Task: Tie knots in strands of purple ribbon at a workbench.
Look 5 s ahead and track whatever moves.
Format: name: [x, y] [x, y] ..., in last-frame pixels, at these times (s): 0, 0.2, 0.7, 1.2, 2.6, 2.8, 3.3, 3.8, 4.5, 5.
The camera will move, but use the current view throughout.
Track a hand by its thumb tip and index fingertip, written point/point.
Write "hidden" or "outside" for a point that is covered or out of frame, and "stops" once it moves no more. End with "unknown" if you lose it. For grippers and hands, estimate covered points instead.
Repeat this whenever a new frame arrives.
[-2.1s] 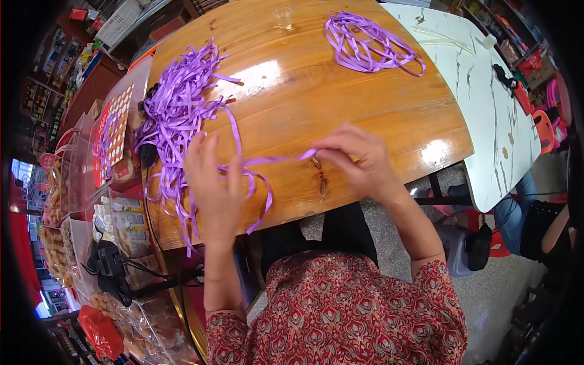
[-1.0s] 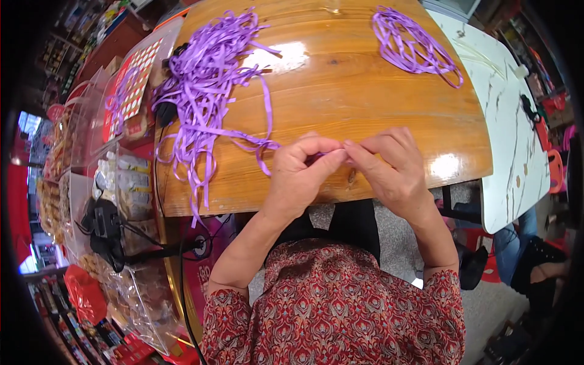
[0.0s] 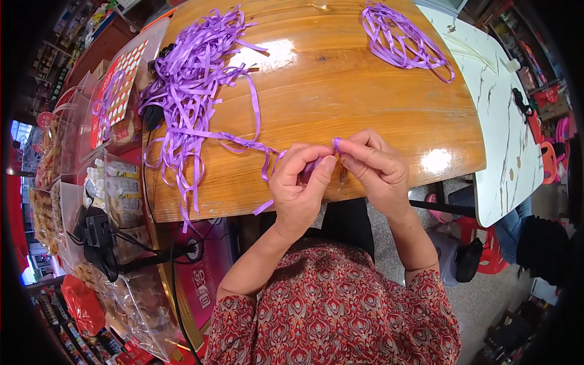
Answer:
purple ribbon strand: [312, 165] [308, 165] [316, 164] [315, 169] [305, 173] [309, 170] [307, 167] [314, 181] [313, 175] [304, 180]
left hand: [328, 161]/[328, 153] [324, 156]/[324, 146] [333, 163]/[330, 154] [326, 169]/[327, 164] [317, 171]/[315, 168] [313, 172]/[311, 167] [304, 168]/[303, 164] [312, 170]/[312, 167] [323, 173]/[322, 169] [321, 176]/[322, 176]
right hand: [344, 163]/[336, 145] [340, 162]/[332, 145] [344, 158]/[339, 148] [338, 175]/[329, 157] [326, 166]/[326, 164] [327, 166]/[323, 165] [319, 172]/[320, 158] [323, 176]/[325, 165] [340, 167]/[343, 162] [337, 194]/[328, 166]

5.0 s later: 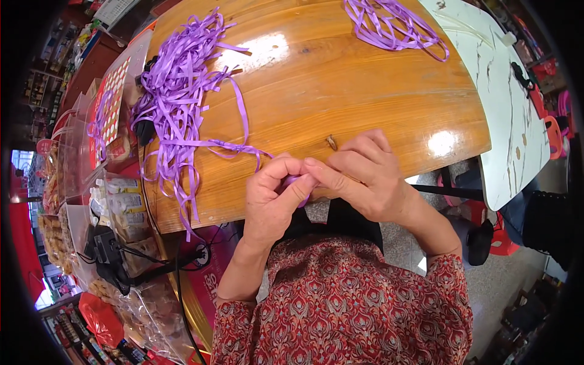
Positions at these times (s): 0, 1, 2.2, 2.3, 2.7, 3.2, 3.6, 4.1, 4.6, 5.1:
purple ribbon strand: [294, 182] [321, 142] [365, 147] [366, 149] [370, 150] [324, 197] [338, 195] [332, 192] [289, 209] [313, 239]
left hand: [312, 176]/[312, 175] [236, 176]/[234, 170] [243, 208]/[279, 207] [242, 210]/[278, 211] [269, 219]/[289, 219] [209, 219]/[211, 214] [150, 215]/[155, 211] [128, 220]/[133, 214] [130, 198]/[143, 195] [240, 220]/[257, 208]
right hand: [331, 192]/[316, 165] [481, 105]/[471, 98] [285, 220]/[261, 201] [287, 222]/[264, 205] [298, 232]/[278, 218] [446, 172]/[456, 170] [495, 173]/[500, 172] [503, 164]/[504, 160] [521, 158]/[520, 153] [372, 181]/[370, 153]

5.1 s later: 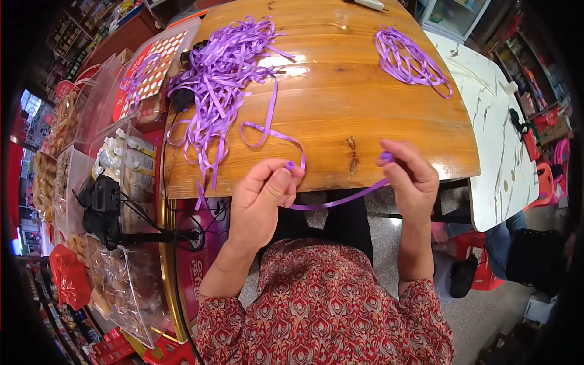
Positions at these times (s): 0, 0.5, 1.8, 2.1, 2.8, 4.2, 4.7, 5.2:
purple ribbon strand: [338, 202] [326, 199] [336, 203] [339, 207] [343, 208] [352, 207] [351, 208] [353, 220]
left hand: [282, 172]/[297, 167] [308, 193]/[312, 186] [333, 212]/[332, 198] [335, 216]/[334, 203] [338, 216]/[337, 203] [348, 216]/[347, 205] [348, 215]/[346, 204] [353, 230]/[346, 219]
right hand: [387, 164]/[388, 142] [345, 195]/[346, 178] [341, 214]/[347, 200] [341, 219]/[349, 202] [345, 219]/[354, 204] [352, 223]/[354, 192] [353, 219]/[354, 195] [371, 227]/[373, 213]

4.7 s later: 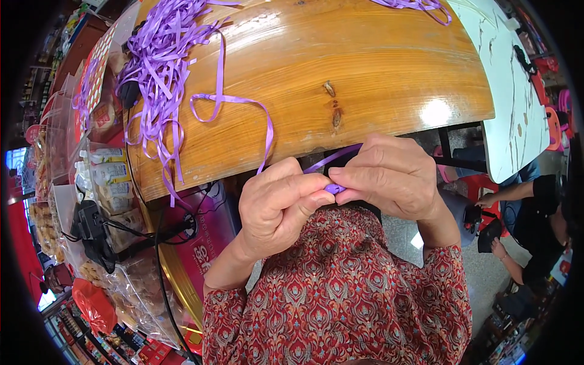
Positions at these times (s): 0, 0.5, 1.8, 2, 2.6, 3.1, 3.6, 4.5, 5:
purple ribbon strand: [334, 187] [339, 204] [324, 171] [322, 172] [323, 186] [321, 154] [320, 155] [305, 164] [304, 166]
left hand: [332, 196]/[327, 182] [339, 219]/[329, 203] [323, 182]/[317, 165] [321, 184]/[316, 166] [325, 198]/[316, 183] [313, 175]/[304, 165] [304, 166]/[305, 159] [297, 174]/[294, 156] [292, 175]/[289, 162]
right hand: [339, 200]/[335, 171] [366, 209]/[366, 193] [334, 190]/[330, 157] [331, 186]/[326, 157] [326, 196]/[331, 190] [332, 185]/[323, 155] [331, 165]/[319, 140] [318, 173]/[305, 145] [318, 178]/[305, 154]

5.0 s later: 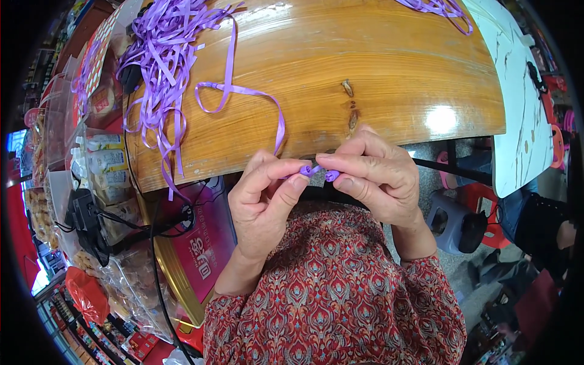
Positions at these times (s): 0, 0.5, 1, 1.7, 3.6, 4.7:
purple ribbon strand: [318, 171] [316, 172] [313, 176] [314, 180] [338, 191] [327, 187]
left hand: [304, 178]/[302, 164] [310, 182]/[308, 163] [308, 182]/[306, 166] [309, 185]/[308, 172] [338, 204]/[331, 190] [325, 196]/[321, 179]
right hand: [333, 185]/[322, 159] [324, 180]/[317, 160] [324, 185]/[315, 164] [326, 185]/[324, 171] [360, 193]/[348, 169] [357, 195]/[345, 175]

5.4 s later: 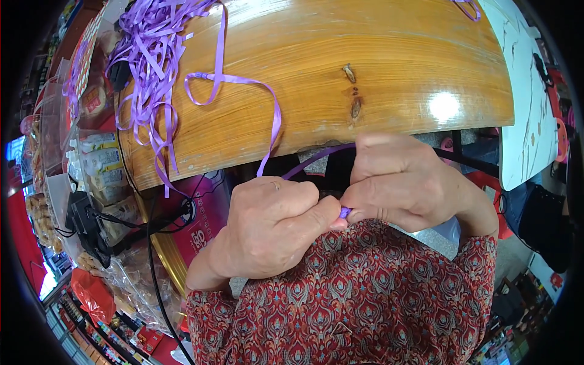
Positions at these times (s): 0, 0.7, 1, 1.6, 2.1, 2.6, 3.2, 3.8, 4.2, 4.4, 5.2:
purple ribbon strand: [344, 212] [333, 177] [325, 171] [319, 177] [327, 164] [312, 169] [318, 164] [316, 164] [312, 164] [313, 165] [318, 182]
left hand: [336, 225]/[330, 206] [330, 189]/[325, 179] [321, 179]/[320, 163] [314, 190]/[312, 175] [303, 173]/[311, 155] [306, 178]/[306, 165] [311, 180]/[309, 163] [307, 175]/[301, 161] [308, 172]/[304, 157] [308, 171]/[305, 158] [319, 188]/[311, 176]
right hand: [355, 218]/[353, 200] [340, 183]/[340, 167] [335, 184]/[330, 158] [332, 182]/[329, 166] [334, 171]/[335, 159] [319, 171]/[318, 159] [320, 169]/[320, 154] [319, 170]/[320, 146] [321, 172]/[322, 157] [322, 171]/[322, 157] [326, 185]/[327, 174]

